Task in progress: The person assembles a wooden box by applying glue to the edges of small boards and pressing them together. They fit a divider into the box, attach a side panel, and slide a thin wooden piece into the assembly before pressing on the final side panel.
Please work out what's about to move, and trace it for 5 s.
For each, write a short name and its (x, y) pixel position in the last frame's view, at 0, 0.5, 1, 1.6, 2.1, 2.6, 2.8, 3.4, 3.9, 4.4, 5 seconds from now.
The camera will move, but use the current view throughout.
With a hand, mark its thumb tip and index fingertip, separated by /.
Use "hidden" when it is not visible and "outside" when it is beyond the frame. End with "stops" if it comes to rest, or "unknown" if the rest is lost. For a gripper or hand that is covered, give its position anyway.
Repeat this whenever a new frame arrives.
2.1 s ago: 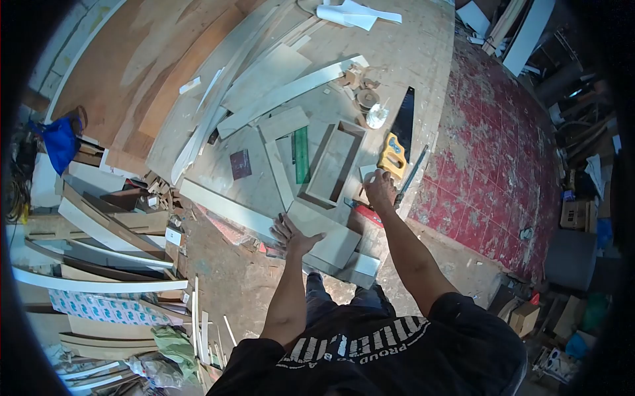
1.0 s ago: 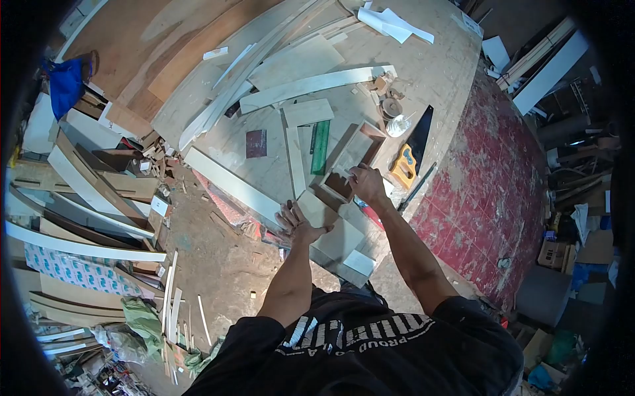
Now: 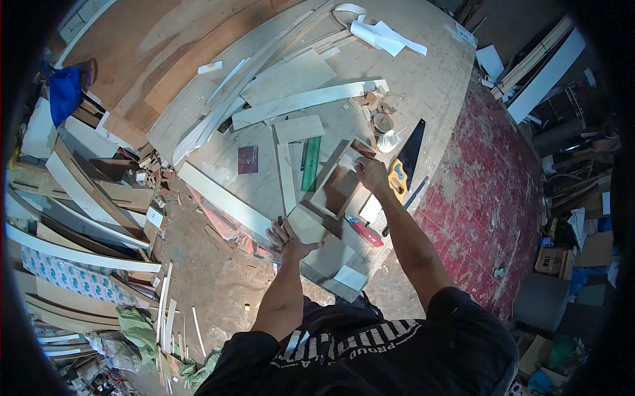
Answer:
small plywood divider: (351, 160) (360, 149) (363, 147) (388, 192) stops
small plywood divider: (371, 209) (371, 209) (371, 209) (371, 209) (371, 209) (374, 205) (373, 208) (338, 181) (339, 181) (347, 164) (351, 160)
right hand: (357, 168)/(357, 162) (368, 152)/(368, 145) (368, 150)/(370, 145) (399, 195)/(405, 187) (364, 210)/(385, 209) (363, 215)/(384, 212) (371, 216)/(385, 213) (349, 177)/(347, 170) (350, 177)/(351, 171) (355, 167)/(356, 161) (357, 162)/(359, 157)

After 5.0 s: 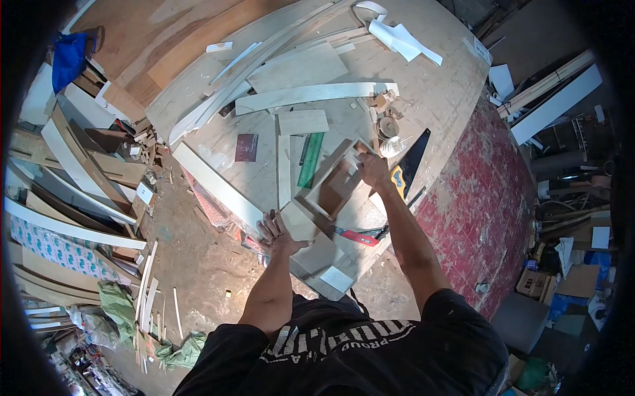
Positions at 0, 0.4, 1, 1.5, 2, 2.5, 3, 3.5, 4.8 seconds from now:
small plywood divider: (353, 162) (366, 163) (359, 169) (340, 177) (337, 179) (337, 179) (322, 200) (316, 205) (314, 206)
right hand: (358, 164)/(361, 159) (369, 162)/(367, 157) (369, 159)/(362, 155) (344, 178)/(344, 169) (340, 181)/(343, 172) (341, 181)/(346, 174) (329, 201)/(334, 196) (322, 205)/(328, 200) (322, 206)/(327, 203)

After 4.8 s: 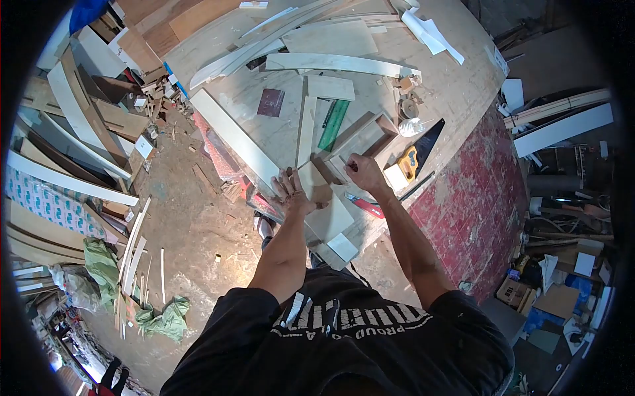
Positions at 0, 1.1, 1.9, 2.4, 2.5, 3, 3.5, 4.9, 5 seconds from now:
small plywood divider: (339, 166) (338, 167) (389, 209) (351, 247) (348, 245) (388, 206) (390, 190) (384, 189) (384, 193)
left hand: (325, 207)/(292, 169) (326, 207)/(292, 170) (323, 200)/(296, 170) (349, 234)/(348, 224) (344, 234)/(343, 225) (336, 216)/(311, 186) (363, 113)/(358, 115) (331, 120)/(328, 115) (292, 149)/(284, 145)
right hand: (346, 168)/(351, 165) (344, 170)/(350, 167) (400, 211)/(396, 212) (358, 248)/(357, 242) (353, 249)/(354, 239) (390, 214)/(393, 206) (408, 158)/(405, 159) (390, 179)/(395, 178) (358, 207)/(371, 196)

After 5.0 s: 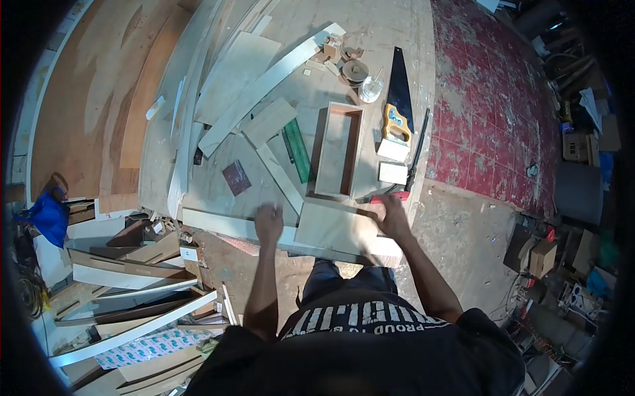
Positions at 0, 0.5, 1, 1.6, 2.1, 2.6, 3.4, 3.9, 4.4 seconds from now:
large plywood side panel: (336, 228) (336, 228) (365, 261) (345, 243) (346, 228) (346, 218) (355, 205) stops
white-backed plywood panel: (269, 122) (269, 122) (269, 122) (269, 122) (258, 115) (342, 81) (341, 102) stops
left hand: (280, 208)/(273, 208) (314, 237)/(310, 240) (336, 268)/(338, 265) (323, 244)/(325, 249) (340, 229)/(328, 232) (343, 215)/(331, 215) (339, 196)/(317, 200) (337, 192)/(317, 196) (334, 191)/(318, 197)
right hand: (370, 215)/(377, 195) (367, 261)/(361, 220) (363, 257)/(357, 228) (316, 156)/(306, 138) (270, 119)/(257, 108) (347, 82)/(347, 75) (338, 106)/(343, 101) (336, 96)/(340, 101) (335, 98)/(341, 101)

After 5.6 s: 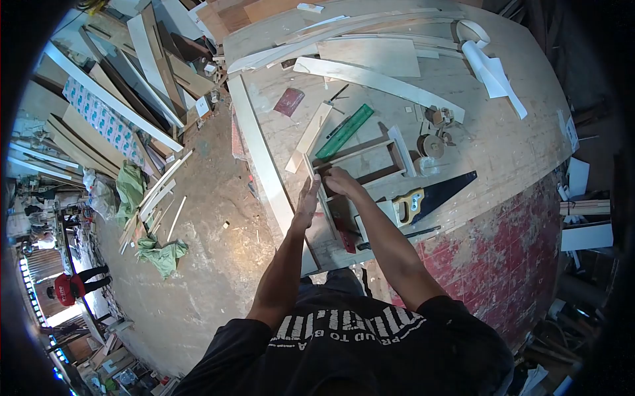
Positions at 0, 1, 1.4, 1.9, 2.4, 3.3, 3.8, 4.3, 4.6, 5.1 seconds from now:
large plywood side panel: (322, 201) (322, 200) (324, 199) (324, 200) (324, 200) (324, 200) (319, 198) (320, 199) (319, 199) (308, 201)
right hand: (322, 176)/(322, 175) (321, 183)/(319, 181) (404, 137)/(411, 131) (396, 153)/(405, 144) (397, 151)/(408, 141) stops

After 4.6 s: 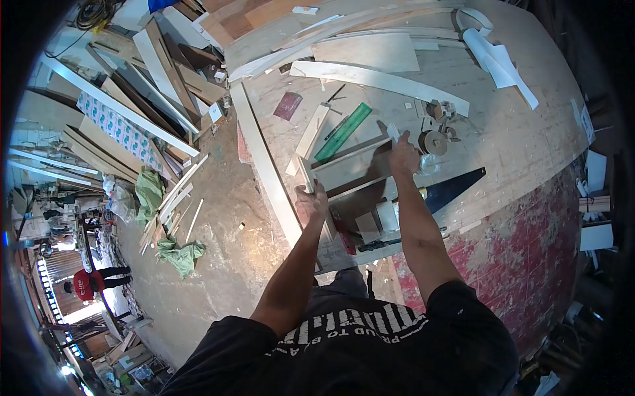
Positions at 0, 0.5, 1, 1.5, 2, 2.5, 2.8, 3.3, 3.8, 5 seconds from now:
large plywood side panel: (316, 201) (306, 203) (299, 207) stops
left hand: (320, 185)/(303, 189) (298, 199)/(290, 203) (284, 212)/(277, 210) (316, 199)/(316, 198) (316, 197)/(306, 193) (314, 178)/(306, 171) (316, 176)/(307, 169) (313, 176)/(300, 162) (322, 210)/(307, 166) (324, 208)/(307, 166)
right hand: (399, 148)/(407, 138) (397, 150)/(406, 137) (385, 147)/(404, 133) (400, 144)/(403, 131) (399, 142)/(405, 126) (351, 162)/(344, 148) (348, 163)/(341, 152) (351, 166)/(343, 147) (360, 181)/(353, 154) (406, 153)/(412, 146)

